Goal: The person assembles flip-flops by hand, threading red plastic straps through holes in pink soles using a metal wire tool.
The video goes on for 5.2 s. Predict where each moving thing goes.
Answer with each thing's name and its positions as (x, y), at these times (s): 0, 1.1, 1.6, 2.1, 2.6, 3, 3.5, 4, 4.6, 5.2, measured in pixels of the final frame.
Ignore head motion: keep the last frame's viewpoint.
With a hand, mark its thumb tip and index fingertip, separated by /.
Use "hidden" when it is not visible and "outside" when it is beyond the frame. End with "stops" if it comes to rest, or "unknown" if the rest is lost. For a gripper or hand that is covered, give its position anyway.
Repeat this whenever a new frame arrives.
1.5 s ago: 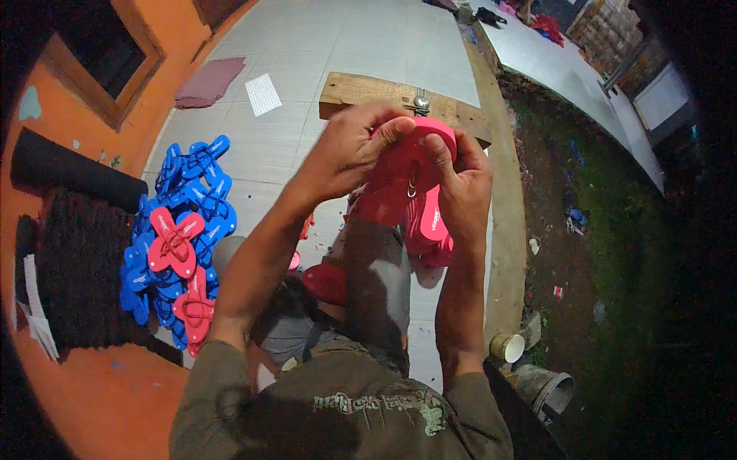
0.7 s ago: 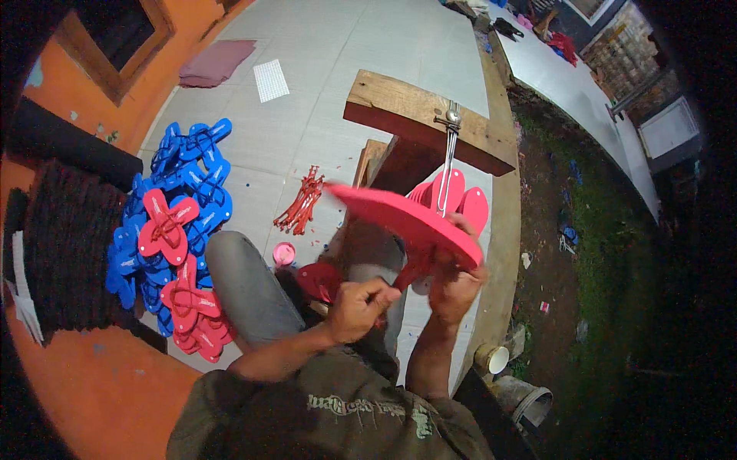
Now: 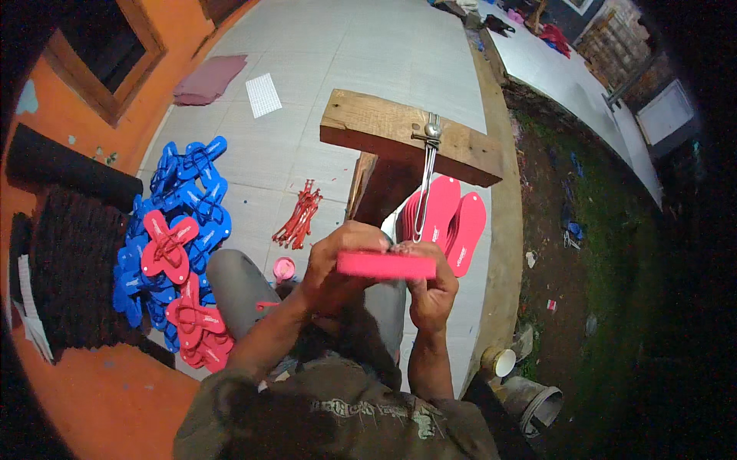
pink flip-flop sole: (386, 267) (421, 189) (409, 169) (409, 169) (409, 169) (409, 169) (412, 156) (417, 160) (414, 161) (422, 175)
red plastic strap: hidden (354, 288) (363, 245) (368, 254) (369, 265) (377, 249) (365, 236) (384, 240) (394, 242) (400, 251)
left hand: (377, 268)/(379, 244) (408, 197)/(394, 161) (359, 242)/(358, 236) (334, 270)/(345, 258) (373, 296)/(377, 275) (346, 295)/(347, 292) (370, 134)/(358, 138) (435, 115)/(418, 116) (450, 120)/(417, 121) (442, 168)/(418, 152)
right hand: (403, 270)/(407, 246) (441, 194)/(444, 193) (360, 263)/(361, 253) (407, 294)/(411, 277) (362, 309)/(369, 288) (473, 296)/(467, 285) (421, 219)/(416, 224) (434, 249)/(411, 240) (420, 240)/(406, 249) (446, 213)/(428, 218)

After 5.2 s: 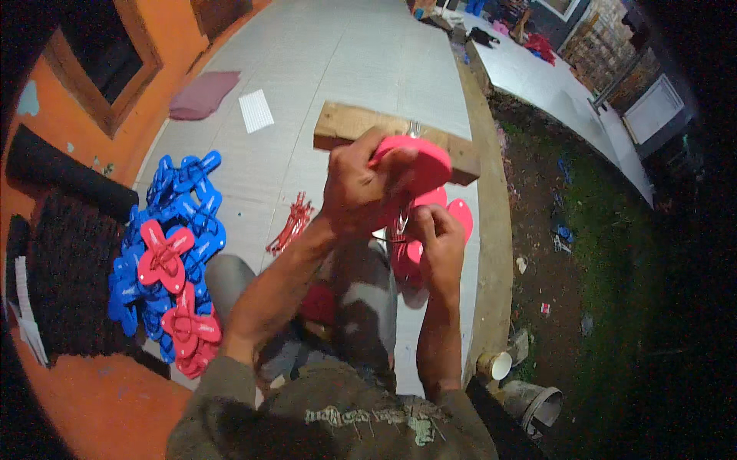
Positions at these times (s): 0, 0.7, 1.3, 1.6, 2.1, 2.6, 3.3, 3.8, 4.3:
pink flip-flop sole: (405, 175) (406, 225) (408, 258) (409, 276) (436, 276) (413, 288) (421, 304) (429, 218) (421, 160)
red plastic strap: (386, 238) (390, 244) (382, 305) (392, 293) (414, 266) hidden hidden (387, 268) (359, 270)
left hand: (419, 156)/(399, 147) (396, 202)/(392, 194) (386, 252)/(382, 230) (382, 267)/(389, 238) (407, 240)/(398, 218) (388, 277)/(394, 243) (381, 285)/(388, 246) (400, 199)/(395, 179) (342, 265)/(340, 243)
right hand: (427, 202)/(411, 210) (426, 229)/(421, 202) (411, 262)/(423, 241) (424, 263)/(424, 249) (448, 248)/(446, 228) (423, 276)/(441, 268) (421, 280)/(417, 258) (426, 210)/(453, 183) (421, 157)/(444, 143)

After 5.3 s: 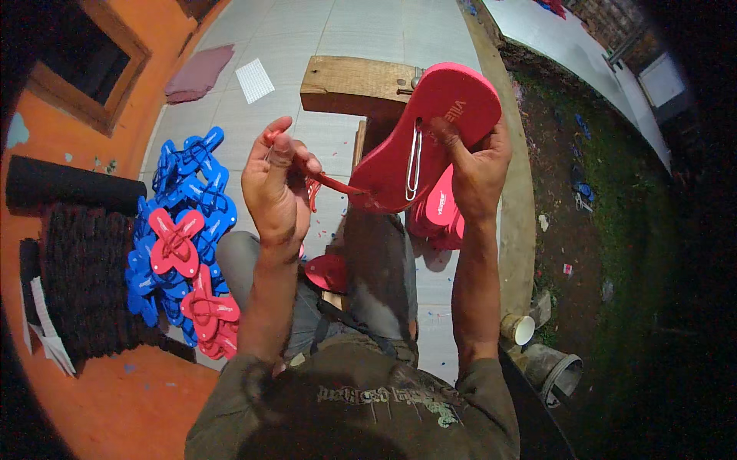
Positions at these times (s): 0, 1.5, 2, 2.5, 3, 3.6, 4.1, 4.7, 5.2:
pink flip-flop sole: (424, 138) (414, 356) (416, 234) (228, 256) (285, 242) (383, 302) (177, 220) (222, 223) (222, 223)
red plastic strap: (332, 183) hidden (393, 288) (210, 277) (274, 264) (376, 301) (175, 231) hidden hidden
pink flip-flop with red strap: (327, 273) (327, 273) (327, 273) (327, 273) (376, 302) (366, 312) (187, 241) (208, 227) (208, 227)
pink flip-flop sole: hidden (435, 186) (435, 186) (435, 186) (435, 186) (435, 186) (449, 174) (434, 255) (379, 256)
left hand: (279, 139)/(286, 126) (377, 130)/(389, 97) (353, 280)/(330, 225) (170, 278)/(170, 264) (206, 233)/(220, 227) (358, 279)/(359, 269) (158, 263)/(163, 254) (219, 260)/(218, 254) (342, 252)/(345, 242)
right hand: (436, 123)/(462, 93) (434, 189)/(439, 179) (473, 258)/(469, 238) (306, 269)/(313, 250) (410, 272)/(415, 258) (392, 294)/(401, 270) (435, 195)/(462, 187) (413, 282)/(446, 262) (407, 260)/(413, 223)

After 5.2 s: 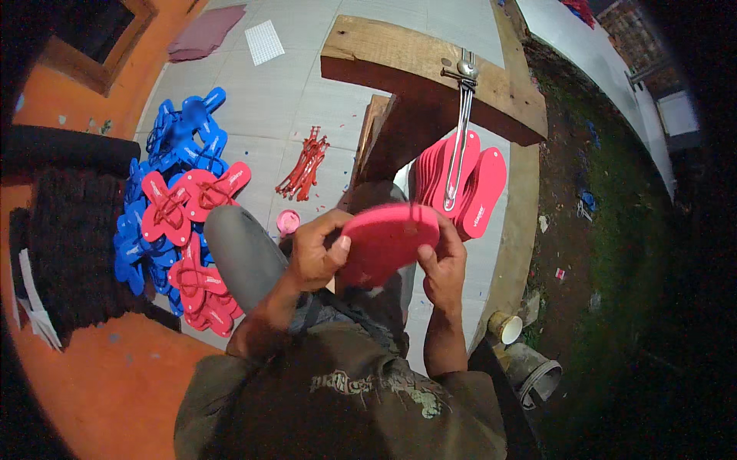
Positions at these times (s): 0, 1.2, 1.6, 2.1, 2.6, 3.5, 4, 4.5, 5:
pink flip-flop sole: (386, 242) (431, 112) (420, 39) stops
pink flip-flop sole: (483, 192) (483, 192) (487, 181) (417, 257) (429, 219) (439, 151) (413, 99) stops
left hand: (348, 232)/(352, 221) (446, 88)/(382, 15) (359, 220)/(343, 207) (411, 265)/(410, 237) (408, 233)/(423, 214) (434, 151)/(406, 119) (298, 55)/(291, 52) (195, 136)/(194, 145) (239, 128)/(237, 129)
right hand: (414, 249)/(424, 211) (484, 112)/(543, 116) (473, 194)/(502, 197) (421, 271)/(436, 233) (455, 238)/(457, 224) (453, 136)/(504, 118) (437, 130)/(469, 123) (320, 159)/(332, 157) (304, 156)/(311, 147)

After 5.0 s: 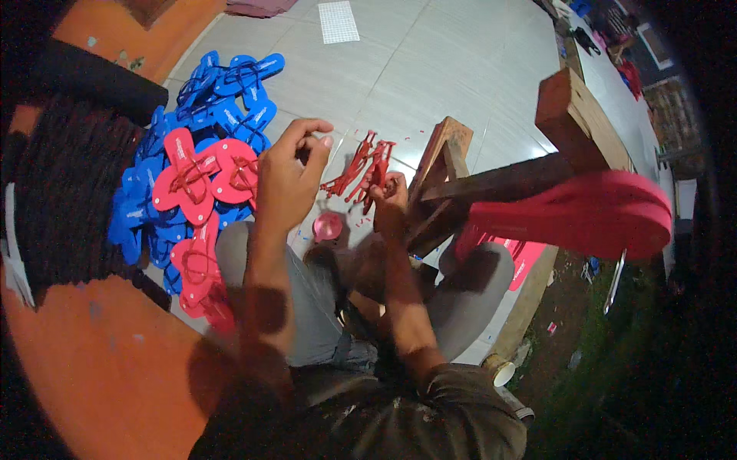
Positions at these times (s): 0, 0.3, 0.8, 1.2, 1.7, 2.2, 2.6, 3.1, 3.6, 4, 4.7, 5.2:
red plastic strap: (375, 175) (384, 230) (410, 243) (436, 306) (463, 320) (469, 276) (434, 299) (422, 288) (421, 289) (423, 299) (460, 302) (400, 289)
left hand: (332, 141)/(324, 138) (404, 203)/(400, 199) (417, 222)/(419, 216) (384, 189)/(377, 186) (416, 269)/(415, 247) (454, 309)/(441, 303) (439, 299)/(433, 299) (420, 279)/(420, 282) (418, 275)/(420, 279) (417, 303)/(409, 293) (403, 274)/(399, 266) (406, 291)/(407, 281)
right hand: (372, 184)/(382, 175) (387, 217)/(386, 204) (417, 239)/(425, 224) (446, 321)/(441, 316) (486, 289)/(479, 270) (472, 279)/(472, 274) (457, 275)/(456, 272) (450, 269)/(436, 260) (447, 267)/(437, 257) (457, 271)/(451, 260) (498, 279)/(493, 271) (439, 258)/(428, 247)

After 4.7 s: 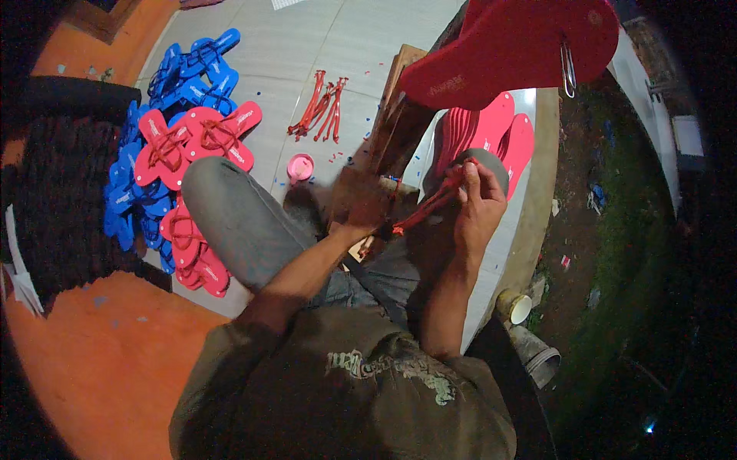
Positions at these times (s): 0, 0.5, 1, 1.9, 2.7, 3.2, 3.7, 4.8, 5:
pink flip-flop sole: (512, 55) (512, 55) (512, 55) (506, 53) (514, 65) (455, 180) (424, 137) (528, 32) (505, 38)
red plastic strap: (435, 201) (371, 201) (547, 126) (530, 130) (466, 199) (433, 231) hidden (402, 202) (426, 143)
left hand: (387, 203)/(382, 195) (378, 202)/(380, 195) (376, 181)/(364, 171) (385, 177)/(377, 163) (547, 17)/(519, 19) (414, 191)/(396, 162) (467, 151)/(445, 85) (530, 34)/outside (435, 61)/(402, 48)
right hand: (471, 165)/(465, 162) (402, 156)/(393, 153) (555, 122)/(539, 115) (576, 48)/(585, 44) (568, 61)/(553, 58) (497, 189)/(507, 161) (458, 169)/(475, 126) (544, 73)/(545, 99) (449, 126)/(450, 122)

